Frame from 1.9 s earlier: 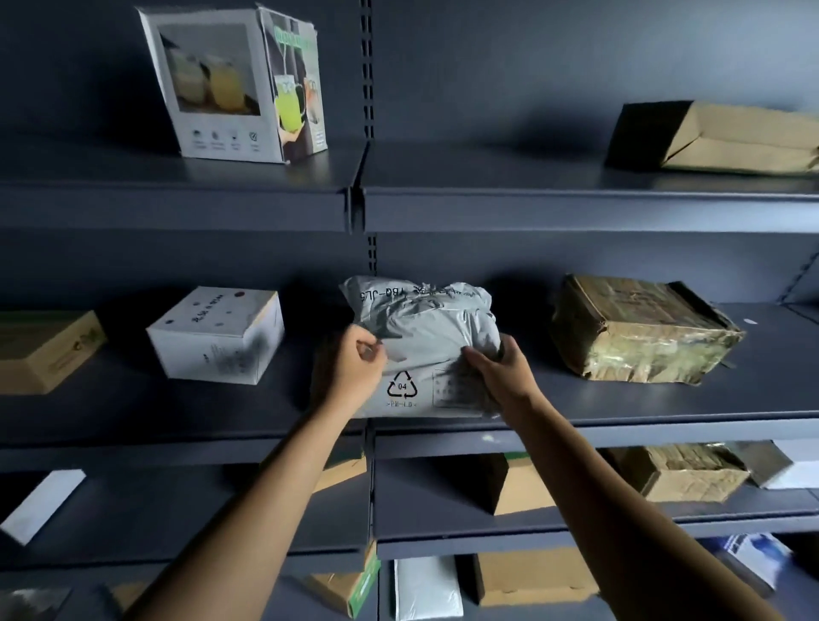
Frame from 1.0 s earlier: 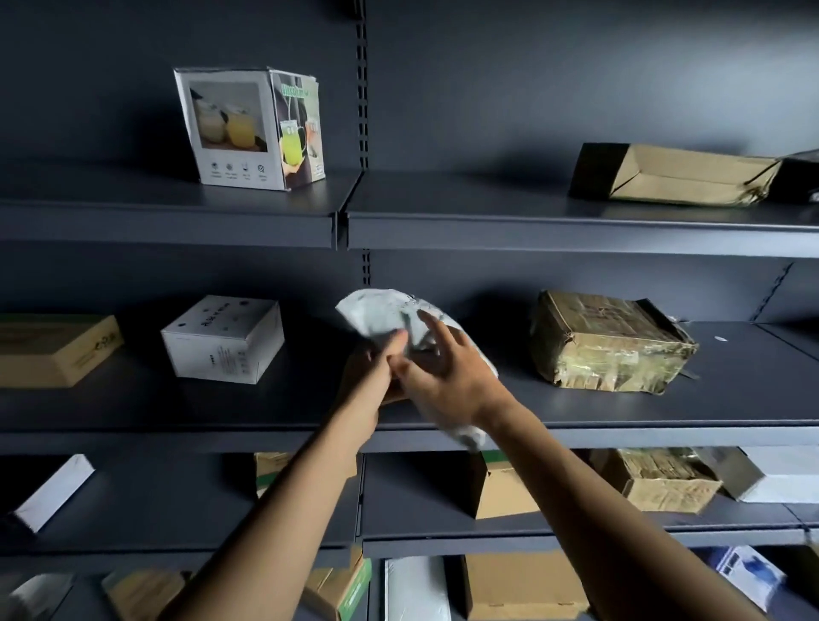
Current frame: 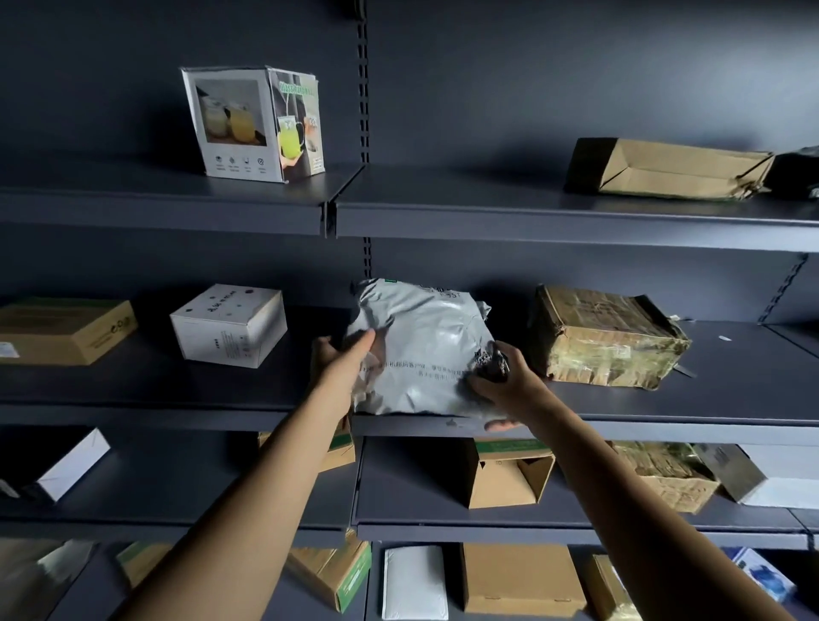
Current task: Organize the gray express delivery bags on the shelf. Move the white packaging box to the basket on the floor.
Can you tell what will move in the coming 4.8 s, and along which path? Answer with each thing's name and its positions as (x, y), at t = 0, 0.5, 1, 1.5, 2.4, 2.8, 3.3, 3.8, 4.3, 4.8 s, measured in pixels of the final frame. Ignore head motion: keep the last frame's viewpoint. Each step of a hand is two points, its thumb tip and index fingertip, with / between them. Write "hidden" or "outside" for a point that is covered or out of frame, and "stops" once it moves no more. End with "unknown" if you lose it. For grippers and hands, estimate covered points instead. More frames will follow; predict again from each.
gray plastic delivery bag: (424, 351) (420, 349) (444, 350) (456, 353) stops
white box with colored dots: (230, 325) (230, 325) (230, 325) (234, 325) (248, 330) (261, 320) (239, 326) (249, 323) (245, 326) (265, 336)
left hand: (371, 326)/(348, 334) (384, 344)/(374, 332) (289, 344)/(297, 332) (168, 316)/(156, 298) (165, 303)/(174, 295) (192, 314)/(183, 294) (224, 333)/(193, 307) (207, 351)/(170, 304) (203, 336)/(196, 308) (171, 303)/(186, 296)
right hand: (465, 378)/(484, 349) (464, 349)/(473, 319) (365, 351)/(365, 322) (245, 339)/(265, 311) (240, 328)/(262, 338) (252, 326)/(277, 335) (211, 356)/(250, 331) (236, 375)/(267, 311) (220, 328)/(247, 325) (281, 302)/(283, 331)

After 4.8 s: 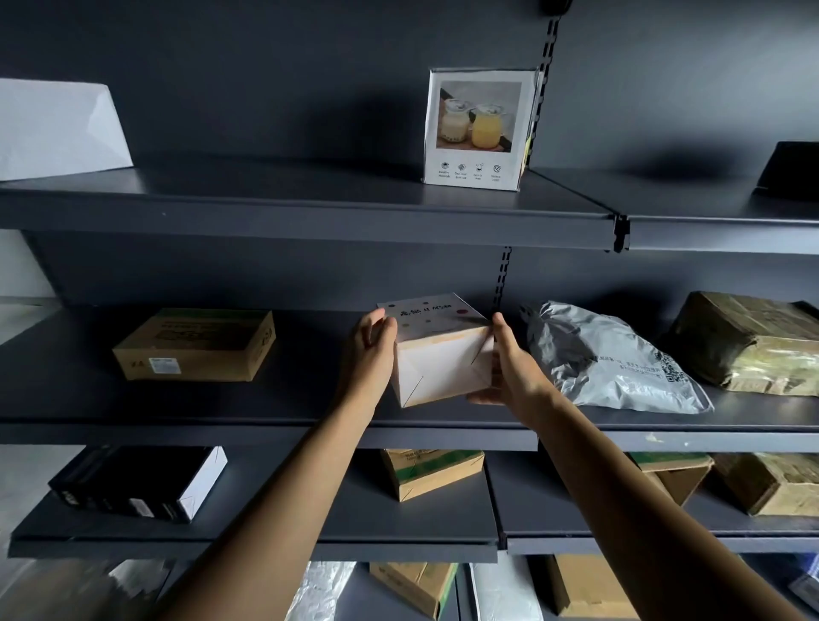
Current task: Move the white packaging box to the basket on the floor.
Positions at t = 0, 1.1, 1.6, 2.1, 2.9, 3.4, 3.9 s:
white box with colored dots: (438, 348) (439, 343) (424, 347) (450, 349) outside outside outside
left hand: (389, 319)/(387, 310) (396, 336)/(384, 327) (415, 354)/(384, 326) (438, 357)/(405, 318) outside outside outside
right hand: (491, 316)/(472, 344) (481, 330)/(446, 346) (471, 336)/(455, 342) (470, 360)/(465, 359) outside outside outside

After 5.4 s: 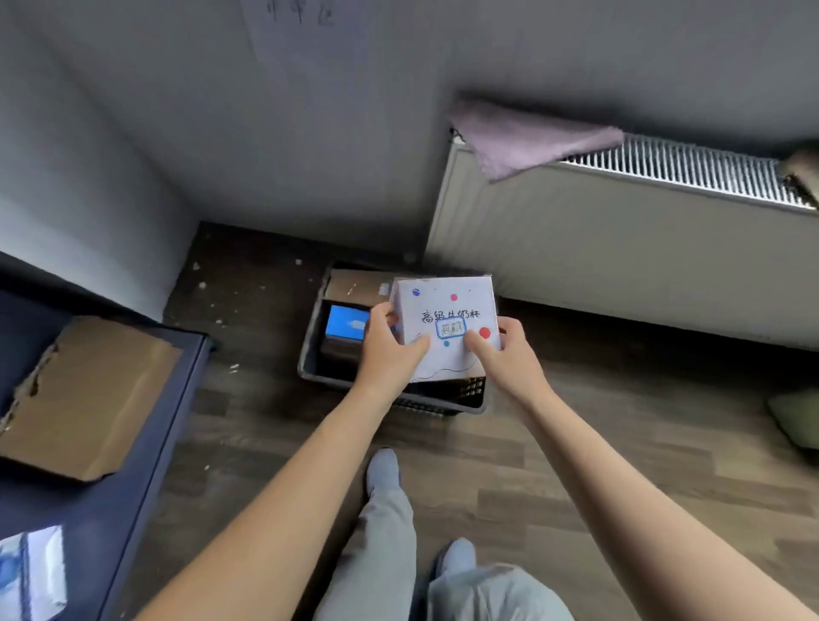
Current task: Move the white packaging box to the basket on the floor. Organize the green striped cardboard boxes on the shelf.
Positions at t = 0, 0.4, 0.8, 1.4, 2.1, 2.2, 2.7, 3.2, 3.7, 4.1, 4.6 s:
white box with colored dots: (445, 328) (451, 349) (457, 371) (456, 377) (449, 381) (449, 381) (449, 381) hidden hidden hidden hidden
left hand: (425, 335)/(398, 302) (434, 356)/(431, 336) (433, 372)/(432, 371) (435, 374)/(435, 370) (425, 331)/(420, 320) (411, 314)/(406, 302) (24, 464)/outside unknown
right hand: (467, 330)/(483, 321) (462, 352)/(473, 349) (463, 383)/(476, 379) (469, 375)/(477, 376) (455, 323)/(452, 324) (448, 300)/(444, 302) (125, 341)/(74, 334) unknown

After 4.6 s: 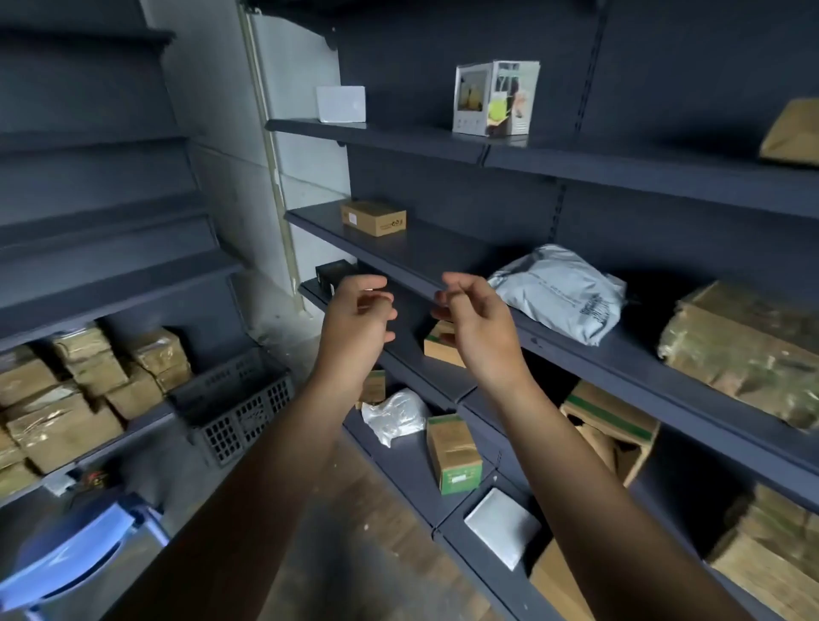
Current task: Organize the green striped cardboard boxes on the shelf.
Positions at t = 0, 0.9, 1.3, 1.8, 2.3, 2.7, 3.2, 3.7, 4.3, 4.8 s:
flat green-striped cardboard box: (374, 218) (374, 218) (373, 217) (386, 228) (386, 224) (384, 223) (373, 234) (370, 239) (376, 223) (363, 200)
left hand: (379, 295)/(384, 277) (304, 200)/(307, 192) (330, 197)/(336, 191) (347, 206)/(351, 207) (345, 210)/(346, 200) (351, 208)/(348, 202) (339, 212)/(350, 218) (340, 212)/(349, 210) (343, 222)/(350, 201) (337, 195)/(351, 195)
right hand: (450, 288)/(439, 279) (352, 211)/(351, 210) (372, 210)/(377, 209) (379, 218)/(382, 225) (370, 214)/(381, 233) (363, 219)/(392, 222) (363, 233)/(364, 239) (358, 232)/(376, 236) (351, 225)/(376, 233) (342, 220)/(367, 213)

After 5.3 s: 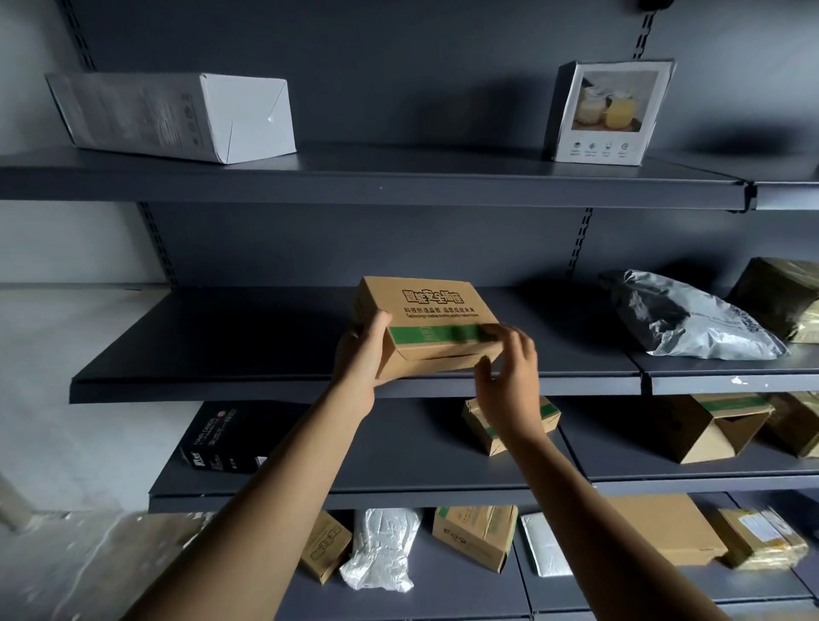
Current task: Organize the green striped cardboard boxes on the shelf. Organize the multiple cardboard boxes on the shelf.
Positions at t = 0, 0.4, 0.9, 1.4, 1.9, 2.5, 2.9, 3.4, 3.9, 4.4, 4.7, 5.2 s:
flat green-striped cardboard box: (429, 325) (430, 334) (432, 331) (437, 323) (422, 327) (307, 328) (261, 309) (282, 313) hidden hidden hidden hidden
left hand: (388, 313)/(392, 321) (363, 338)/(377, 347) (375, 317)/(371, 324) (377, 319)/(367, 319) (363, 342)/(354, 326) (256, 348)/(250, 347) (243, 329)/(234, 305) (434, 330)/(440, 311) outside outside outside outside
right hand: (485, 363)/(482, 327) (502, 321)/(494, 326) (495, 350)/(498, 335) (511, 326)/(490, 327) (486, 350)/(481, 337) (373, 329)/(374, 329) (334, 329)/(335, 313) (499, 329)/(494, 321) outside outside outside outside

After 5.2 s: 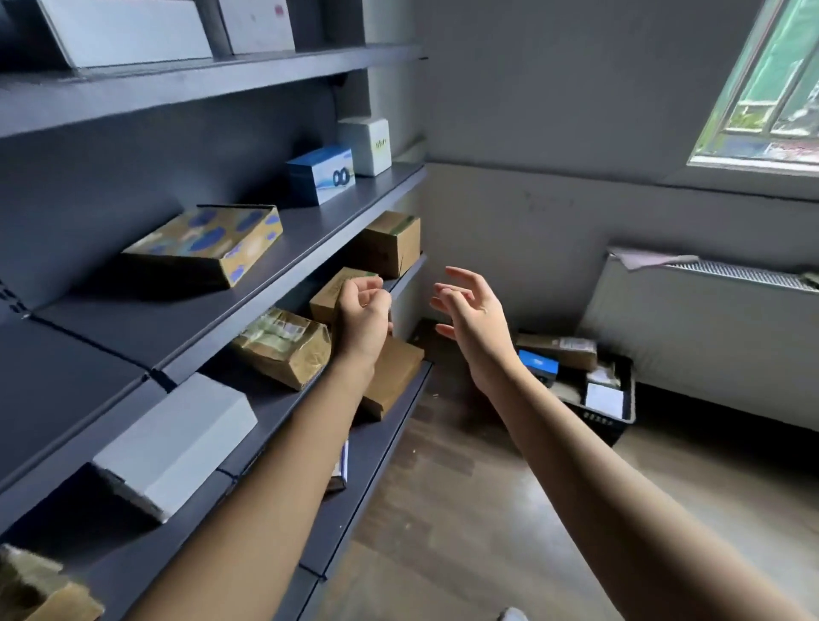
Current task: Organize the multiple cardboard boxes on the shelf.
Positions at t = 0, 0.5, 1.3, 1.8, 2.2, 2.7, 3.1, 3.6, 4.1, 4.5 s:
tall green-striped cardboard box with red numbers: (388, 243) (388, 243) (388, 243) (398, 248) (416, 249) (429, 252) (432, 250) (438, 241) (434, 240) (435, 234)
left hand: (382, 296)/(381, 283) (429, 231)/(424, 224) (411, 232)/(395, 232) (414, 233)/(403, 242) (437, 241)/(423, 245) (451, 240)/(434, 253) (448, 248)/(434, 256) (441, 219)/(434, 239) (446, 218)/(441, 239) (441, 229)/(424, 234)
right hand: (444, 288)/(443, 267) (477, 218)/(472, 208) (438, 220)/(434, 214) (428, 221)/(424, 226) (443, 223)/(445, 226) (461, 214)/(463, 225) (472, 212)/(461, 222) (467, 214)/(466, 215) (472, 206)/(466, 210) (474, 204)/(475, 217)

